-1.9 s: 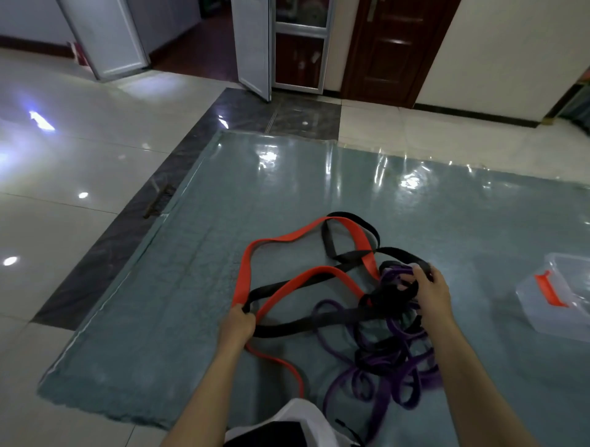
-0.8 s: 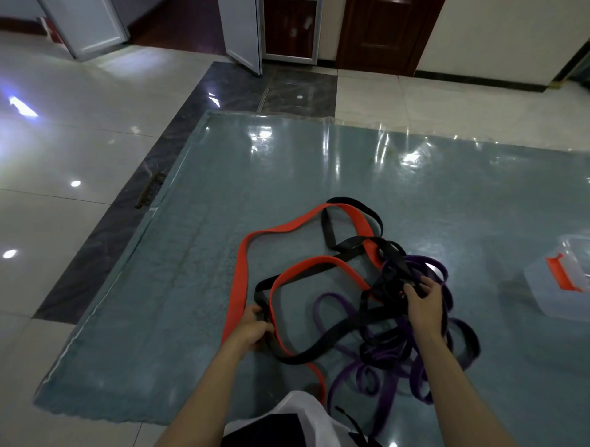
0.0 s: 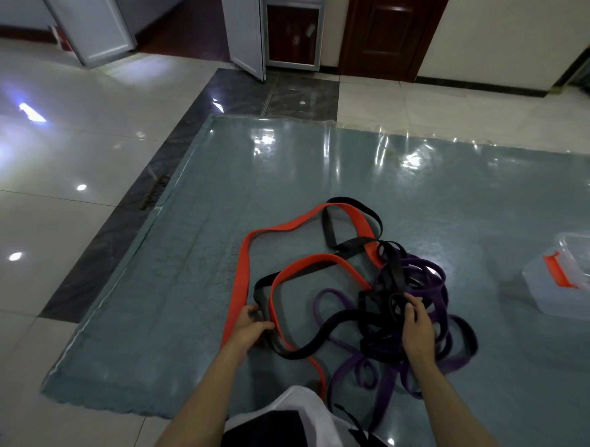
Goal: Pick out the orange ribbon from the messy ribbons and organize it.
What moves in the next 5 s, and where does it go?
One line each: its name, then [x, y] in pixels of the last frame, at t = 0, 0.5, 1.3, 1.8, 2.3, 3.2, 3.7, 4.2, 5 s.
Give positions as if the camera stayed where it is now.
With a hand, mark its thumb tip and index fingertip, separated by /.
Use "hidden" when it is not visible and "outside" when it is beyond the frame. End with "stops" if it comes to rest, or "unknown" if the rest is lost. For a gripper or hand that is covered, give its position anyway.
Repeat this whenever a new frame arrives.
orange ribbon: [291, 265] [291, 266] [297, 269] [302, 257] [291, 269] stops
wide black ribbon: [327, 309] [327, 307] [332, 294] [338, 241] [279, 280] [265, 298] [272, 317] [267, 319] [259, 316]
left hand: [276, 329]/[261, 313] [277, 294]/[264, 276] [268, 299]/[274, 291] [308, 241]/[316, 249] [265, 235]/[254, 238] [249, 312]/[248, 314] [267, 323]/[263, 316] [259, 319]/[256, 312] [264, 320]/[254, 309]
right hand: [411, 305]/[405, 294] [409, 306]/[404, 295] [406, 274]/[419, 266] [350, 255]/[357, 229] [304, 324]/[308, 312] [272, 353]/[274, 339] [323, 334]/[325, 324] [306, 344]/[310, 334] [309, 345]/[308, 347]

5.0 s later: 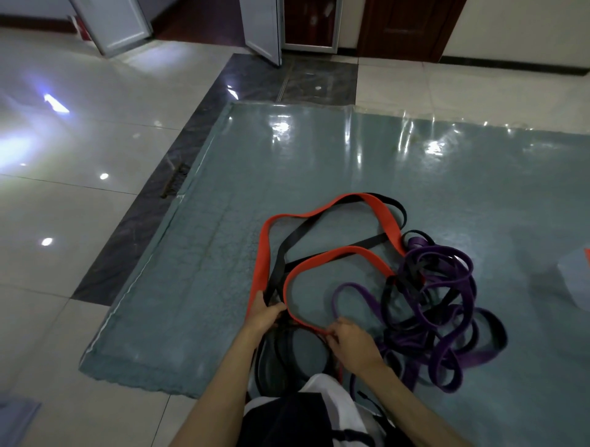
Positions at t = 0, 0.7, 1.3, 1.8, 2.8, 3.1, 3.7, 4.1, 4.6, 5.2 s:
orange ribbon: [312, 259] [310, 255] [309, 300] [290, 304] [301, 280] [298, 279] [308, 232] [323, 226] [318, 227] [317, 228]
wide black ribbon: [281, 304] [287, 292] [285, 301] [287, 303] [330, 285] [332, 282] [338, 273] [344, 266] [343, 258] [341, 275]
left hand: [286, 308]/[276, 297] [282, 272]/[299, 281] [285, 321]/[284, 305] [251, 328]/[241, 318] [266, 339]/[247, 317] [259, 328]/[250, 313] [268, 224]/[275, 209] [312, 226]/[318, 211] [332, 245]/[319, 239] [320, 280]/[315, 240]
right hand: [331, 334]/[330, 335] [310, 332]/[301, 300] [321, 349]/[297, 336] [287, 353]/[291, 337] [377, 325]/[371, 313] [372, 325]/[365, 318] [387, 267]/[380, 250] [372, 252]/[367, 251] [366, 240]/[364, 238] [362, 272]/[369, 264]

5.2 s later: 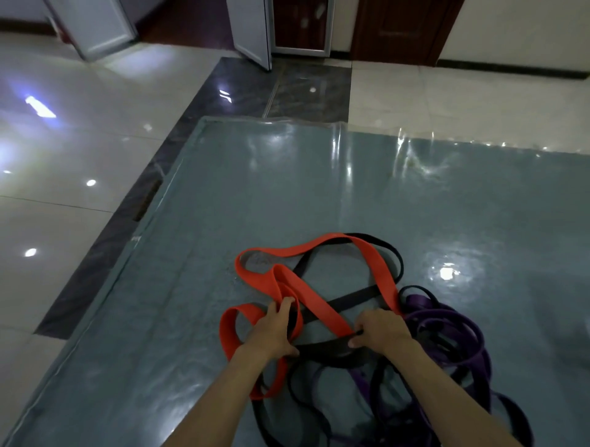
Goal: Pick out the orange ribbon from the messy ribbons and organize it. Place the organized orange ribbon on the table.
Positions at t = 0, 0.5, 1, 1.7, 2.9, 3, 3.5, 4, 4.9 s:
orange ribbon: [295, 286] [296, 284] [313, 262] [301, 284] [288, 275] [285, 277] [290, 337] [300, 364] outside
wide black ribbon: [324, 348] [325, 348] [330, 305] [328, 324] [304, 317] [304, 320] [299, 377] [325, 381] [325, 381]
left hand: [297, 357]/[293, 300] [292, 340]/[291, 299] [323, 281]/[328, 284] [303, 270]/[305, 285] [266, 253]/[261, 244] [261, 251]/[252, 240] [287, 277]/[283, 308] [309, 288]/[290, 233] outside
right hand: [350, 344]/[359, 329] [345, 323]/[350, 327] [356, 285]/[356, 280] [378, 292]/[380, 278] [363, 264]/[375, 238] [364, 263]/[379, 234] [370, 315]/[379, 292] [436, 327]/[443, 311] unknown

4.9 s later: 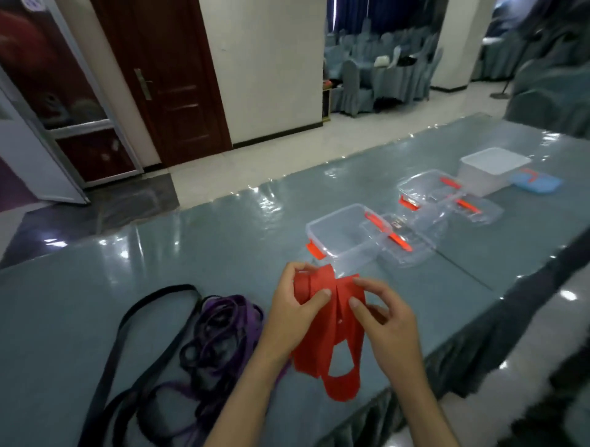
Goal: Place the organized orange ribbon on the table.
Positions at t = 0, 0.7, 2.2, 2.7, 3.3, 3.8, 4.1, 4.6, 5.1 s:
orange ribbon: [329, 324] [530, 306] outside [550, 200] [546, 195] [541, 205] [542, 202] [542, 202] hidden
left hand: [327, 294]/[317, 273] [528, 282]/[518, 256] outside [554, 203]/[525, 194] [544, 197]/[522, 192] [543, 216]/[521, 217] [543, 218]/[529, 214] [545, 268]/[534, 267] [540, 350]/[524, 344]
right hand: [352, 303]/[353, 285] [558, 295]/[568, 282] outside [563, 203]/[554, 194] [561, 200]/[551, 194] [559, 197]/[549, 191] [557, 191]/[549, 190] [532, 226]/[527, 227] [495, 285]/[492, 286]

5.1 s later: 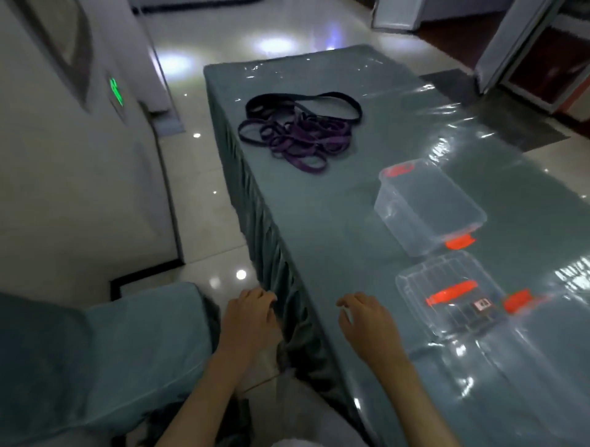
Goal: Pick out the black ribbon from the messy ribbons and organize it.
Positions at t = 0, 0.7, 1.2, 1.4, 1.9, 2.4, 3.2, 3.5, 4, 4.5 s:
wide black ribbon: [300, 104] [300, 104] [300, 104] [300, 104] [300, 104] [299, 113] [309, 33] [305, 41] [314, 73] [303, 121]
left hand: [265, 311]/[273, 301] [241, 181]/[246, 177] [236, 127]/[241, 126] [244, 119]/[248, 117] [268, 93]/[273, 90] [278, 101]/[283, 96] [304, 1]/outside outside [307, 27]/[311, 18] [298, 89]/[310, 84]
right hand: [346, 321]/[343, 312] [294, 182]/[294, 181] [274, 138]/[276, 136] [278, 123]/[279, 123] [286, 108]/[288, 108] [273, 106]/[276, 107] [299, 39]/[320, 29] [290, 34]/[313, 23] [324, 51]/[326, 52] [327, 75]/[341, 78]

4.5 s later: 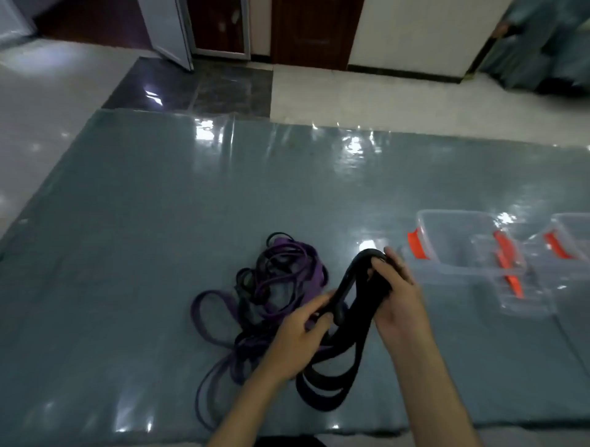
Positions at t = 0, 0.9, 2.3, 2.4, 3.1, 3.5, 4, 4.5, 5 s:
wide black ribbon: [346, 323] [507, 339] outside outside outside outside hidden hidden hidden
left hand: [332, 314]/[339, 291] [550, 351]/[549, 330] outside outside [533, 337]/[519, 320] [427, 351]/[421, 333] [361, 388]/[353, 369] [313, 365]/[289, 332] [285, 337]/[284, 310]
right hand: [369, 264]/[377, 248] [583, 318]/[578, 303] outside outside outside/[582, 325] [500, 340]/[492, 329] [435, 363]/[429, 356] [373, 358]/[367, 350] [310, 344]/[313, 311]

